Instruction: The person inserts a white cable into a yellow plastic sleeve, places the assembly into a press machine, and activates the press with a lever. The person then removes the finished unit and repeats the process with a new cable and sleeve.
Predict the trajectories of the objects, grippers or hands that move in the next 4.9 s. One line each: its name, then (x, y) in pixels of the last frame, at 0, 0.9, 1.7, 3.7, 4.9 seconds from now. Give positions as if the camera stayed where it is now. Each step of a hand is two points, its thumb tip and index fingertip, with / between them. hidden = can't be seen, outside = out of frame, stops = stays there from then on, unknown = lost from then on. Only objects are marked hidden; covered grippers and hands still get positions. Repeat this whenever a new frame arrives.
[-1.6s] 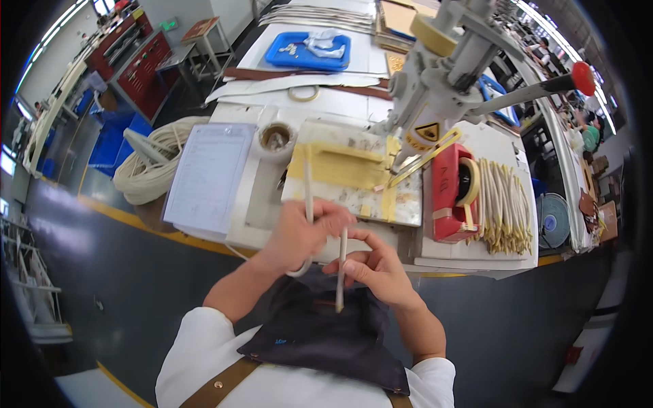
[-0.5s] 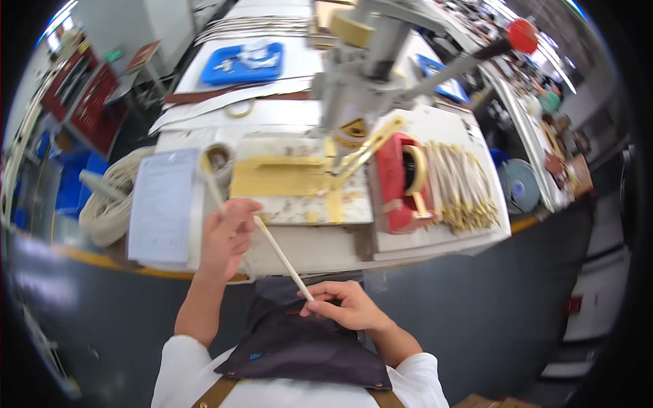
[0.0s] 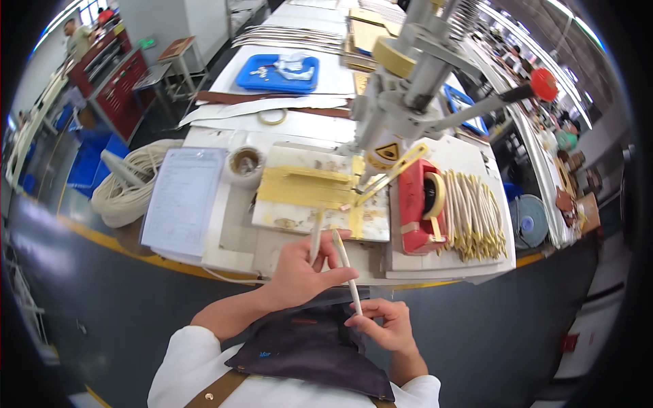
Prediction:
short white cable piece with yellow tips: (348, 273) (486, 199) hidden hidden hidden
long white cable: (314, 250) (297, 237) (336, 282) (274, 211) (369, 271)
left hand: (349, 265)/(350, 246) (300, 239)/(319, 222) (324, 286)/(328, 279) (245, 214)/(245, 211) (332, 284)/(339, 281)
right hand: (356, 318)/(353, 307) (475, 239)/(469, 244) (361, 281)/(359, 264) (415, 226)/(420, 209) (428, 251)/(423, 256)

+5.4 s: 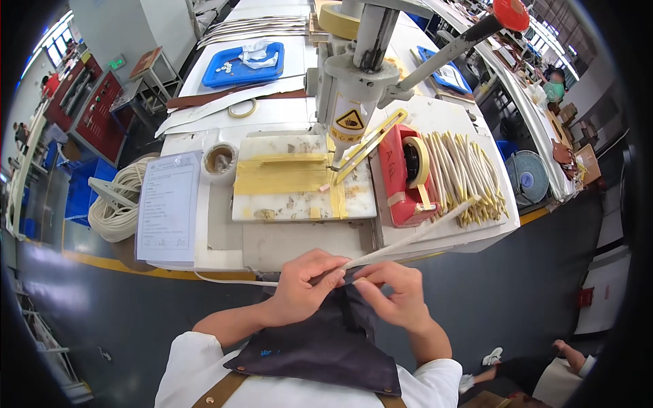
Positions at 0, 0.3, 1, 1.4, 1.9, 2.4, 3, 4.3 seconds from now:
long white cable: (367, 259) (363, 265) (375, 288) (377, 302) (380, 295) (383, 302) (370, 289) (365, 280)
strip of yellow tape: (352, 280) (344, 273) (354, 292) (352, 304) (363, 306) (368, 305) (352, 291) hidden
left hand: (338, 272)/(348, 262) (337, 276)/(345, 263) (347, 293)/(349, 289) (358, 312)/(352, 294) (360, 319)/(355, 317) (361, 317)/(363, 317) (343, 304)/(344, 284) (340, 296)/(340, 313)
right hand: (358, 283)/(364, 281) (347, 277)/(354, 278) (352, 296)/(358, 288) (364, 304)/(364, 296) (369, 291)/(370, 275) (360, 277)/(368, 262) (353, 294)/(354, 288) (355, 297)/(343, 298)

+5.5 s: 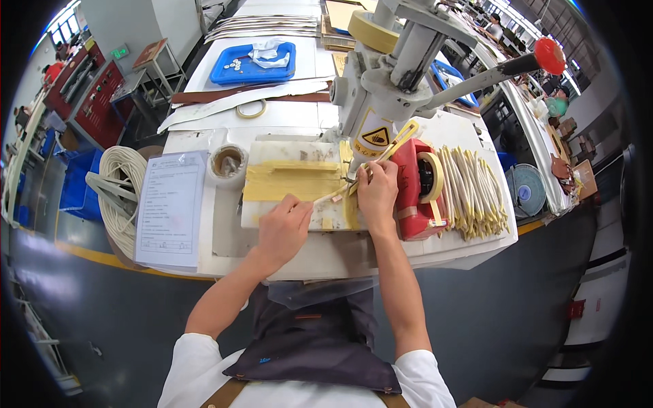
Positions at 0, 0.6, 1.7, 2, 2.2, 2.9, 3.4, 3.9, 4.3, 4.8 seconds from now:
long white cable: (332, 195) (333, 196) (341, 192) (340, 192) (338, 193) (332, 196) (312, 193) (306, 190) (309, 191) (285, 265)
press lever with red knob: (497, 74) (497, 74) (497, 74) (498, 75) (493, 75) (458, 168) (490, 73) stops
short white cable piece with yellow tips: hidden hidden hidden hidden hidden hidden (394, 159) (387, 147) (386, 152) (330, 248)
left hand: (309, 212)/(310, 206) (307, 221)/(317, 204) (317, 212)/(329, 200) (316, 212)/(328, 200) (314, 213)/(326, 201) (314, 210)/(323, 199) (311, 203)/(312, 190) (304, 201)/(302, 188) (305, 202)/(305, 187) (321, 265)/(316, 241)
right hand: (362, 168)/(373, 159) (364, 173)/(368, 174) (512, 131)/(510, 102) (568, 43)/(544, 34) (561, 45)/(544, 34) (510, 257)/(490, 251) (459, 106)/(489, 67) (357, 187)/(352, 177) (360, 189)/(358, 181) (329, 256)/(339, 247)

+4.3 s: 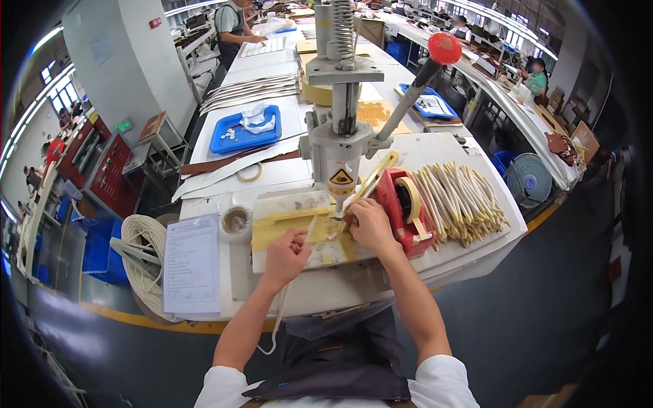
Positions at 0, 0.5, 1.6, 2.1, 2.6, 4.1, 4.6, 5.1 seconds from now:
long white cable: (308, 235) (288, 295) (314, 272) (335, 300) (295, 303) (278, 256) (278, 255) (335, 275)
short white cable piece with yellow tips: (367, 186) (321, 275) (477, 162) hidden hidden hidden hidden hidden
left hand: (306, 245)/(304, 232) (318, 291)/(311, 272) (307, 289)/(307, 270) (326, 308)/(330, 294) (262, 315)/(262, 313) (248, 267)/(248, 261) (243, 267)/(243, 264) (324, 315)/(331, 324)
right hand: (355, 225)/(351, 218) (326, 284)/(332, 274) (477, 173)/(477, 160) (356, 301)/(351, 284) (351, 287)/(349, 282) (334, 252)/(337, 247) (371, 252)/(371, 233) (421, 226)/(423, 235)

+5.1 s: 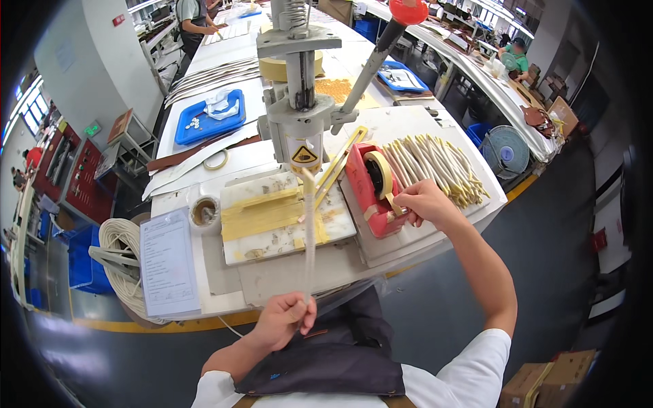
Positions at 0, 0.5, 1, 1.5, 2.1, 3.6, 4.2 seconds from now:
long white cable: (309, 260) (346, 262) (346, 259) (359, 270) (358, 281) (377, 289) (366, 295)
strip of yellow tape: (396, 206) (404, 203) (400, 219) (348, 293) (340, 294) (359, 298) (347, 298)
left hand: (302, 302)/(310, 311) (325, 300)/(334, 313) (325, 289)/(336, 299) (335, 293)/(343, 288) (336, 300)/(343, 291) (348, 309)/(349, 295) (333, 307)/(336, 294)
right hand: (396, 202)/(399, 211) (405, 203)/(398, 211) (401, 228)/(399, 236) (353, 296)/(358, 295) (344, 295)/(350, 293) (363, 304)/(353, 274) (352, 304)/(351, 294)

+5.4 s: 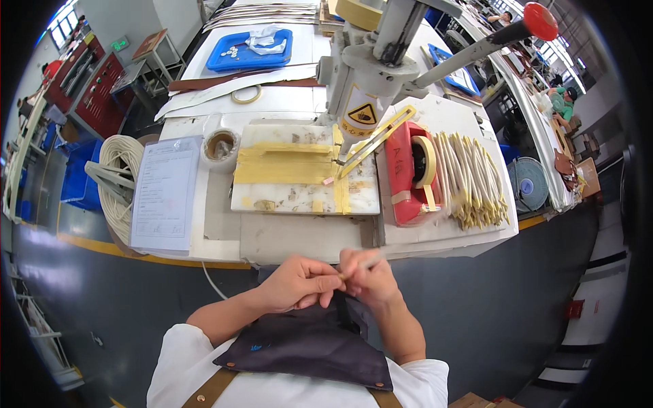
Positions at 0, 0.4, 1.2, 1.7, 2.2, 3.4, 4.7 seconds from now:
long white cable: (362, 266) (332, 212) (324, 182) (324, 182) (327, 181) (333, 176) (328, 180)
press lever with red knob: (486, 47) (486, 47) (486, 47) (486, 47) (486, 47) (486, 47) (441, 147)
strip of yellow tape: (342, 277) (326, 217) hidden hidden hidden hidden hidden
left hand: (333, 282)/(343, 285) (300, 242)/(304, 243) (300, 201)/(300, 195) (298, 204)/(304, 195) (302, 199)/(314, 188) stops
right hand: (358, 272)/(343, 275) (357, 177)/(349, 172) (358, 159)/(372, 143) (358, 161)/(364, 152) (357, 163)/(363, 151) (353, 165)/(364, 147) (493, 251)/(460, 248)

